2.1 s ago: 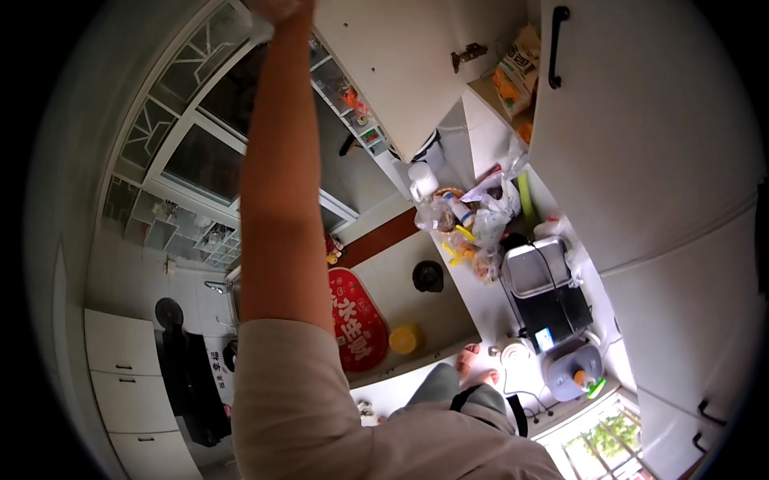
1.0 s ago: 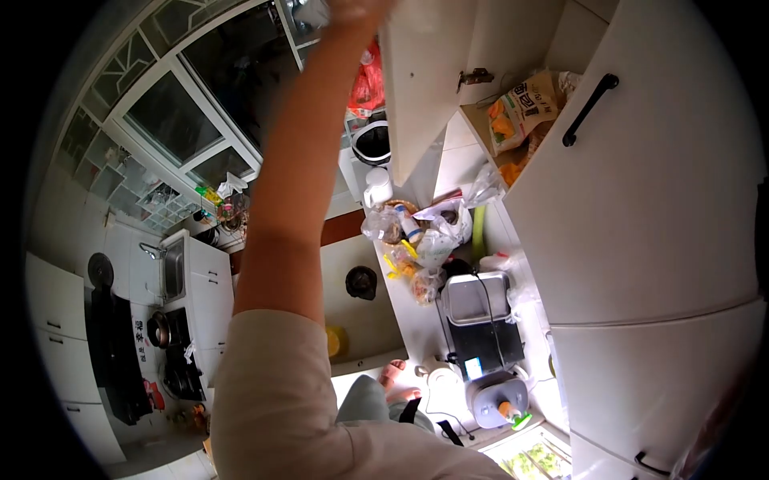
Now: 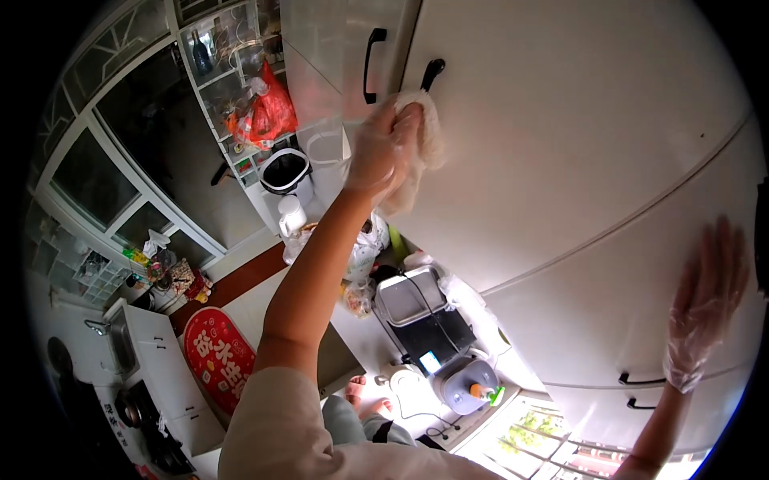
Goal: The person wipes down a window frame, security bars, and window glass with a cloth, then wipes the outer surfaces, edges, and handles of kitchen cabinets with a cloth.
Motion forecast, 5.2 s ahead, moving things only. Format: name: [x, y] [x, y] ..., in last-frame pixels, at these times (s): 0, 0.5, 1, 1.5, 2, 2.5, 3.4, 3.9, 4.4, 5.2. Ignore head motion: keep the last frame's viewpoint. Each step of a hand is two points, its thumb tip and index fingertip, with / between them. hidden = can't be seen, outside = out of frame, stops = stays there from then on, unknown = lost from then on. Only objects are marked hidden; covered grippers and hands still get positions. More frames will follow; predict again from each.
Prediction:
white cleaning cloth: [417, 146] [386, 368] [374, 431] [388, 395] [389, 395] [390, 395] hidden [385, 379] [378, 370] [380, 383]
white cabinet door with black handle: [559, 132] [577, 169] [592, 304] [557, 317] [521, 336] [626, 294] [616, 334] [595, 326] [528, 346] [475, 357]
left hand: [416, 109]/[416, 100] [415, 362]/[399, 328] [375, 426]/[371, 408] [397, 386]/[386, 387] unknown
right hand: [701, 264]/[710, 228] [645, 320]/[666, 277] [510, 432]/[461, 418] [508, 442]/[458, 429] [502, 449]/[458, 432] [501, 446]/[454, 427] [495, 444]/[455, 424] [496, 456]/[456, 427] [497, 445]/[460, 428] outside/[460, 424]

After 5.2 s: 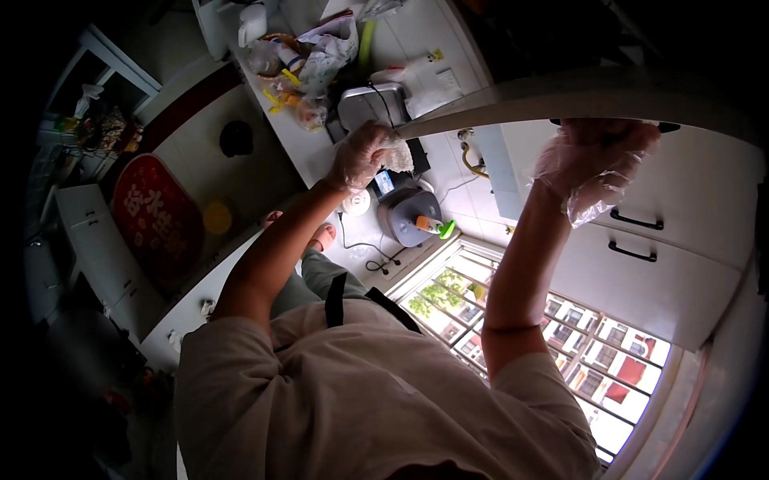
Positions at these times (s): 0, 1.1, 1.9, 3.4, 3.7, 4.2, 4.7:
white cleaning cloth: [395, 154] [389, 164] [414, 141] [546, 130] hidden [714, 152] hidden
white cabinet door with black handle: [577, 98] [570, 97] [609, 102] [713, 115] hidden [719, 102] [693, 126]
left hand: [385, 143]/[394, 135] [387, 143]/[385, 131] [425, 140]/[425, 132] [556, 122]/[559, 95] unknown
right hand: [652, 196]/[624, 123] [634, 206]/[621, 127] [644, 203]/[619, 126] [655, 141]/[607, 133] [635, 154]/[606, 114] [611, 138]/[597, 106] [653, 137]/[600, 132]

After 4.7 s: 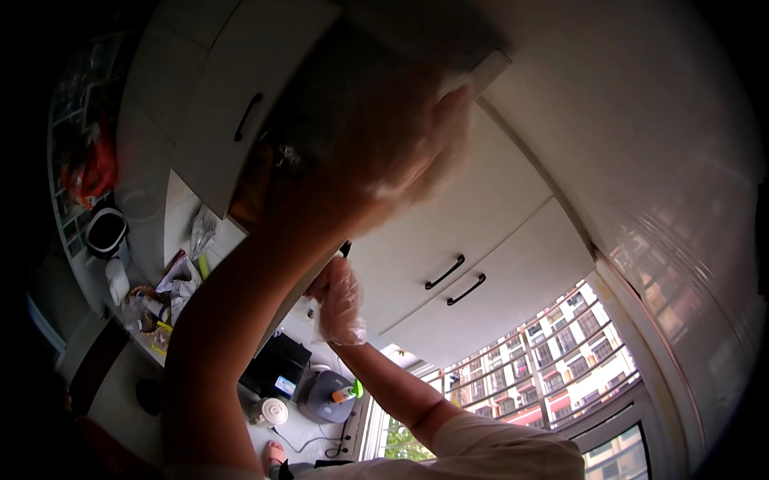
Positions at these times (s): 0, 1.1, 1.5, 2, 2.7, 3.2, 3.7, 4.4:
white cleaning cloth: [442, 150] [322, 279] [263, 358] [257, 373] [270, 364] [294, 381] [203, 415] [152, 444]
white cabinet door with black handle: [373, 216] [352, 209] [328, 238] [323, 242] [316, 244] [330, 231] [289, 271] [299, 255]
left hand: [457, 100]/[431, 87] [318, 255]/[316, 255] [258, 344]/[252, 342] [258, 365]/[252, 361] [273, 348]/[272, 343] [303, 381]/[298, 375] [201, 416]/[198, 405] [138, 438]/[131, 426]
right hand: [345, 260]/[322, 285] [355, 263]/[331, 261] [347, 256]/[327, 282] [350, 256]/[329, 285] [352, 258]/[333, 273] [346, 257]/[334, 282] [337, 257]/[328, 279] [349, 263]/[334, 276]

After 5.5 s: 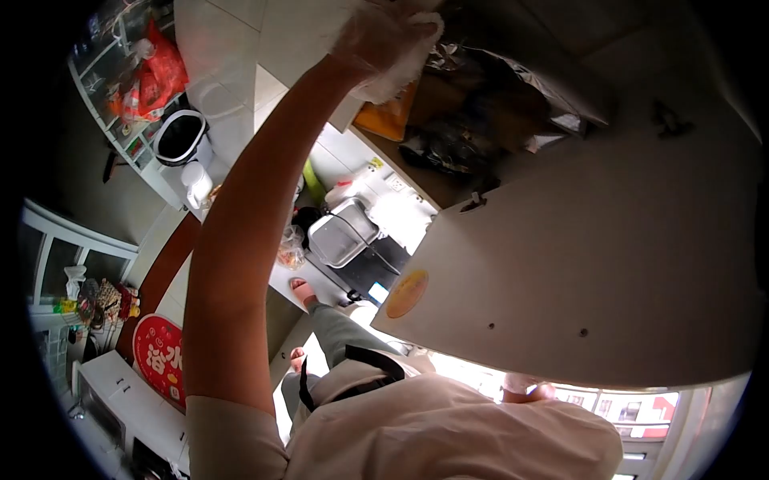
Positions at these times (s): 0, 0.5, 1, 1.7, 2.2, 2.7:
white cleaning cloth: [402, 60] [240, 100] [183, 83] [189, 66] outside hidden
white cabinet door with black handle: [318, 36] outside outside hidden hidden hidden
white cabinet door with black handle: [565, 270] [461, 68] [522, 46] [537, 10] stops
left hand: [426, 28]/outside [255, 53]/[262, 19] [160, 51]/[183, 25] [184, 54]/[186, 37] outside outside
right hand: [556, 339]/[534, 336] [471, 130]/[432, 156] [448, 24]/[433, 23] [177, 75]/[208, 36] unknown

